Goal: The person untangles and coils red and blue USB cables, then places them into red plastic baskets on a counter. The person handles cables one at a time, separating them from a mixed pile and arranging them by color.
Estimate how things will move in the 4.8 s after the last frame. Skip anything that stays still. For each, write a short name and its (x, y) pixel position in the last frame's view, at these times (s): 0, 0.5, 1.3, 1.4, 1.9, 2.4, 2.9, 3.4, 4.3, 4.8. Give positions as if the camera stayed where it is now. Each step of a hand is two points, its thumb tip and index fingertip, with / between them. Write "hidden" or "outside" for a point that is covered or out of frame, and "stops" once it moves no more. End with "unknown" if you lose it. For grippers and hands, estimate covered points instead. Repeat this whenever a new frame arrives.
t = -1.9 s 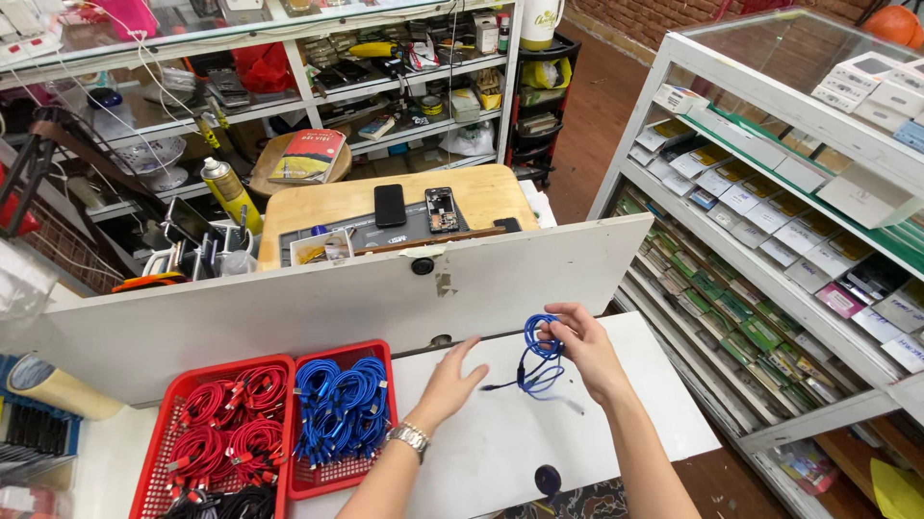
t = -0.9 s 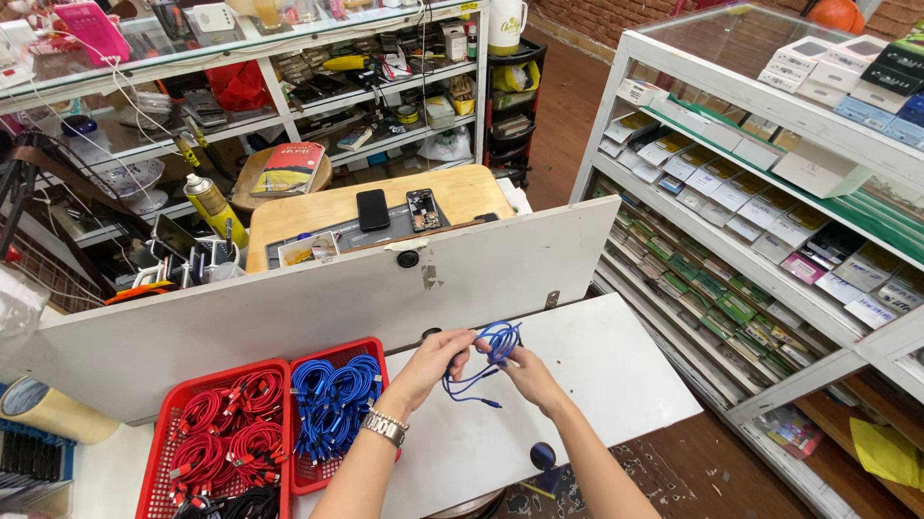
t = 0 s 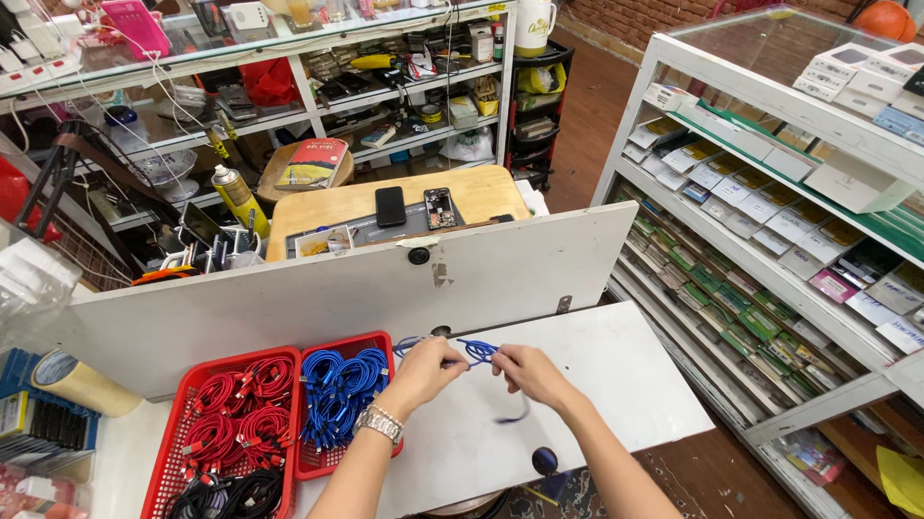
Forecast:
blue multi-head USB cable: (478, 352) (471, 338) (490, 332) (498, 328) (501, 337) (515, 336) (542, 348) (540, 310) (538, 324) (551, 341)
left hand: (468, 369)/(466, 366) (453, 371)/(461, 369) (495, 329)/(509, 335) (491, 329)/(504, 343) (516, 361)/(519, 356) (515, 343)/(524, 342) (521, 358)/(526, 351) (487, 325)/(492, 335) (468, 311)/(475, 314) (543, 336)/(541, 345)
right hand: (494, 361)/(496, 378) (558, 302)/(543, 311) (517, 369)/(511, 383) (537, 350)/(526, 363) (511, 349)/(504, 366) (527, 374)/(518, 357) (625, 306)/(612, 325) (662, 335)/(651, 344) (618, 363)/(615, 364) (560, 351)/(548, 358)

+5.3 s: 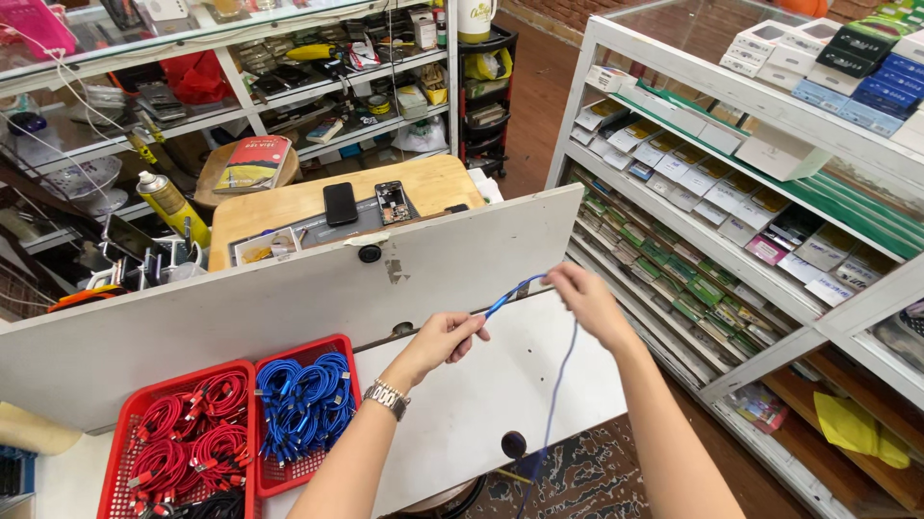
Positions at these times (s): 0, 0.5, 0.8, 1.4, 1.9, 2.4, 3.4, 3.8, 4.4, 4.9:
blue multi-head USB cable: (523, 284) (440, 326) (474, 302) (439, 307) (494, 314) (473, 317) (468, 309) (448, 276) (481, 298) (466, 334)
left hand: (480, 319)/(485, 338) (446, 288)/(461, 296) (455, 320)/(467, 340) (453, 294)/(461, 300) (487, 291)/(499, 314) (464, 313)/(460, 346) (459, 286)/(463, 317) (468, 276)/(460, 293) (492, 279)/(496, 300) (483, 303)/(481, 325)
right hand: (550, 279)/(543, 287) (439, 386)/(435, 408) (516, 287)/(502, 297) (452, 370)/(442, 381) (508, 304)/(499, 313) (527, 301)/(521, 316) (559, 283)/(547, 290) (456, 375)/(446, 390) (477, 355)/(464, 362) (488, 313)/(483, 321)

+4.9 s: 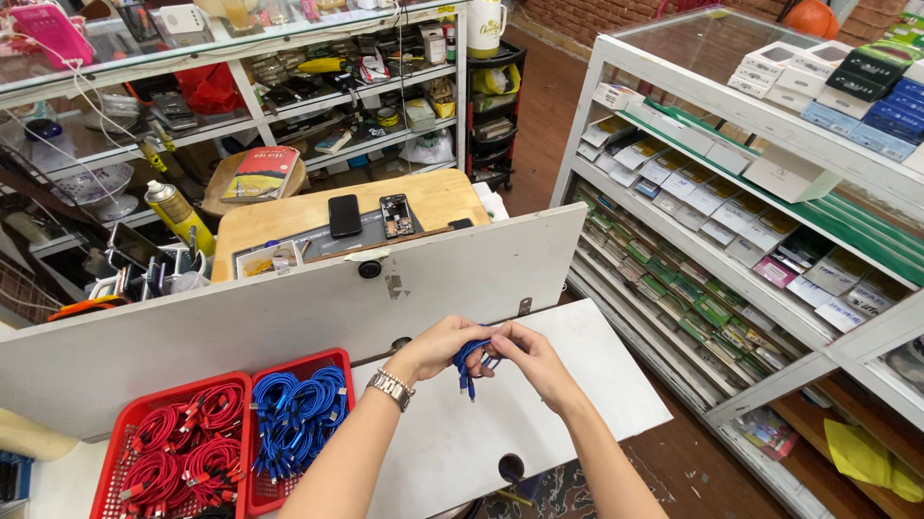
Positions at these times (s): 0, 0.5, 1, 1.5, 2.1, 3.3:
blue multi-head USB cable: (474, 358) (477, 349) (484, 347) (375, 375) (313, 427) hidden
left hand: (492, 327)/(489, 349) (473, 345)/(476, 332) (469, 342)/(478, 330) (363, 384)/(356, 363) (293, 436)/(284, 422) outside
right hand: (497, 338)/(491, 345) (489, 345)/(490, 340) (493, 338)/(491, 319) (392, 363)/(381, 357) (327, 406)/(327, 393) (264, 366)/(274, 344)

